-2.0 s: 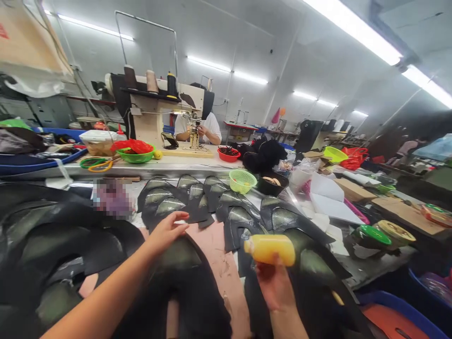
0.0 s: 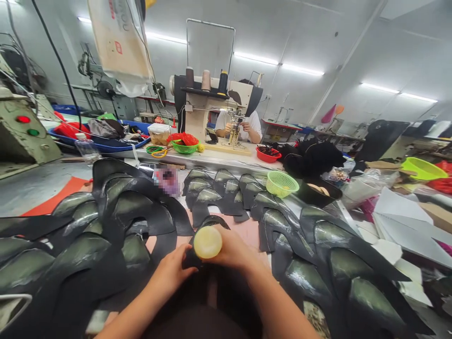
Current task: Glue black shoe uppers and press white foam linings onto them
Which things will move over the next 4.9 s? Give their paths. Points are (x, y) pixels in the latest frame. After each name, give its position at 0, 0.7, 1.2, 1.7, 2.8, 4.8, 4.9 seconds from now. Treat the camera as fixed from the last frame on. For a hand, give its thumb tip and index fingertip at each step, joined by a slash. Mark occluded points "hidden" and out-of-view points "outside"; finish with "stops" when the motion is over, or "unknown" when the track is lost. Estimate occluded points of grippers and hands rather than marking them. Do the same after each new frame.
yellow glue bottle: (208, 243) (400, 314) (396, 320) (220, 217) (222, 229) hidden (279, 246)
black shoe upper: (212, 268) (251, 252) (294, 247) stops
black shoe upper: hidden hidden (215, 234) (212, 248) (206, 249) (132, 231) (132, 231)
left hand: (193, 268)/(193, 250) (259, 242)/(256, 222) (273, 271)/(272, 254) (192, 264)/(199, 254) (191, 266)/(191, 244) (172, 191)/(184, 172) (172, 190)/(184, 172)
right hand: (206, 255)/(206, 230) outside/(382, 295) (414, 330)/(379, 304) (210, 230)/(219, 213) (218, 240)/(222, 216) unknown

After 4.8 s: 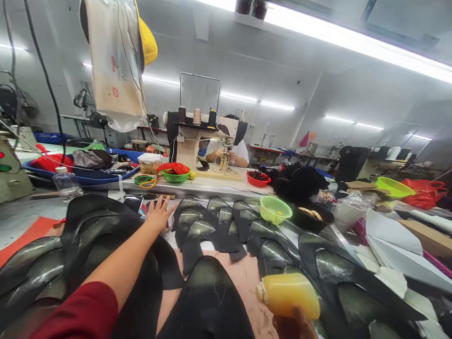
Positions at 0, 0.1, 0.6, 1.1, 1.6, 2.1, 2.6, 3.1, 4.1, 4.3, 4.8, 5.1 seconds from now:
yellow glue bottle: hidden (288, 295) (254, 269) (238, 286) (214, 272) (213, 304) (241, 297) (273, 288) (320, 313) (302, 308) (271, 299) (253, 294)
black shoe upper: (208, 297) (208, 297) (213, 296) (212, 306) (208, 313) (202, 321) (210, 302) (215, 308) (213, 323) (216, 328) (3, 328) (17, 325)
left hand: (163, 227)/(178, 204) (163, 226)/(177, 205) (194, 303)/(194, 271) outside/(204, 338) outside outside (189, 333)/(188, 307) (189, 325)/(194, 318) (181, 329)/(182, 333) outside outside outside/(4, 294)

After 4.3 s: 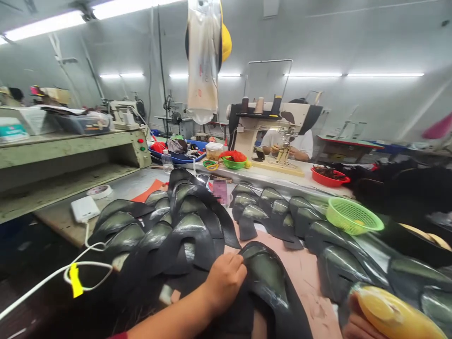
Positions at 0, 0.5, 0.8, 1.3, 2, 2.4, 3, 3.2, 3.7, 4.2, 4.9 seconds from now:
yellow glue bottle: (372, 298) (329, 276) (308, 266) (280, 252) (276, 259) (288, 266) (302, 269) (277, 270) (365, 294) (294, 260) (241, 243)
black shoe upper: (265, 278) (149, 221) (157, 222) (166, 197) stops
black shoe upper: hidden (258, 276) (258, 276) (256, 267) (254, 264) (258, 261) (263, 261) (256, 254) (231, 224) (169, 214) (169, 214)
left hand: (241, 271)/(244, 279) (136, 209)/(140, 205) (150, 211)/(152, 206) (240, 292)/(244, 277) (245, 282)/(243, 273) (247, 274)/(244, 257) (246, 272)/(243, 255) (245, 273)/(242, 257) (212, 224)/(208, 214) (197, 220)/(193, 210) (237, 276)/(237, 264)

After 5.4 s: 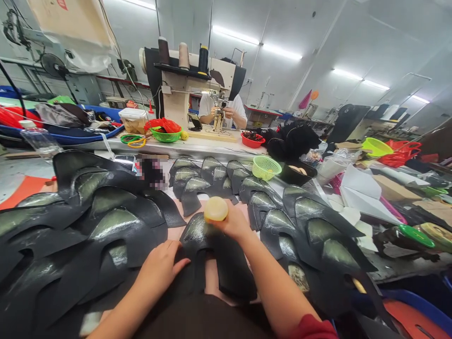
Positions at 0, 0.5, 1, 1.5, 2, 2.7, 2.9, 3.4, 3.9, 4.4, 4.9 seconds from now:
yellow glue bottle: (216, 210) (229, 219) (255, 214) (277, 227) (202, 220) (199, 229) (198, 231) (221, 219) (252, 216) (262, 218) (210, 205)
black shoe upper: (201, 235) (204, 234) (208, 233) (194, 178) (195, 174) stops
black shoe upper: hidden hidden hidden (201, 237) (195, 243) (197, 241) (191, 249) (201, 236) (209, 234) (208, 187) (213, 180)
left hand: (184, 258)/(181, 250) (183, 252)/(181, 239) (183, 235)/(188, 225) (190, 172)/(191, 169) (190, 269)/(200, 259) (190, 269)/(200, 260) (190, 269)/(201, 260) (183, 253)/(182, 238) (185, 244)/(189, 235) (198, 173)/(195, 168) (183, 267)/(190, 259)
right hand: (206, 228)/(210, 207) (223, 237)/(223, 213) (255, 216)/(251, 213) (276, 230)/(271, 226) (198, 230)/(201, 208) unknown

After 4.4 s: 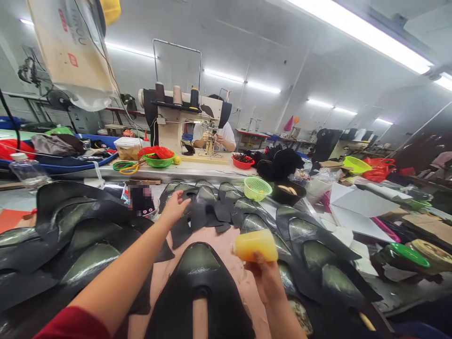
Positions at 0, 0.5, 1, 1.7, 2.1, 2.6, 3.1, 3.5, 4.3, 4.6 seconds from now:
yellow glue bottle: (256, 246) (202, 233) (192, 247) (219, 246) (250, 240) (242, 256) (268, 239) (268, 245) (173, 284) (196, 279)
black shoe upper: (201, 213) (205, 205) stops
black shoe upper: (199, 269) (196, 270) (192, 279) (198, 270) (202, 268) (203, 264) (206, 233) (218, 216) stops
black shoe upper: hidden hidden hidden hidden hidden hidden (201, 268) (201, 268) (203, 264) (179, 284)
left hand: (191, 199)/(188, 193) (171, 311)/(179, 300) (172, 308)/(179, 301) (181, 297)/(179, 280) (181, 294)/(178, 275) (179, 285)/(181, 267) (187, 245)/(189, 233) (203, 215)/(201, 208) outside/(187, 325) outside/(180, 328)
right hand: (252, 249)/(253, 242) (192, 253)/(198, 232) (186, 264)/(190, 240) (213, 262)/(215, 237) (247, 242)/(249, 235) (237, 264)/(242, 249) (263, 239)/(267, 235) (263, 248)/(266, 240) (174, 290)/(179, 259) (194, 284)/(198, 255)

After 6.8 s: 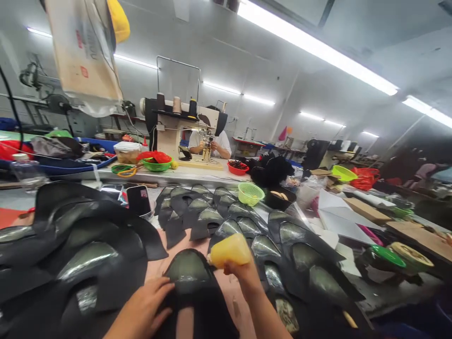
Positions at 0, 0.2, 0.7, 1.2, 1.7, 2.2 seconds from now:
yellow glue bottle: (230, 251) (185, 262) (179, 249) (190, 261) (205, 271) (225, 269)
black shoe upper: (189, 276) (182, 292) (178, 288) (179, 290) (184, 283) (186, 285)
left hand: (167, 296)/(174, 283) (161, 322)/(170, 307) (156, 323)/(169, 313) (160, 323)/(167, 322) (160, 316)/(157, 291) (156, 319)/(159, 302)
right hand: (224, 263)/(228, 249) (182, 273)/(189, 247) (164, 274)/(174, 248) (183, 279)/(189, 253) (200, 284)/(203, 256) (220, 277)/(226, 257)

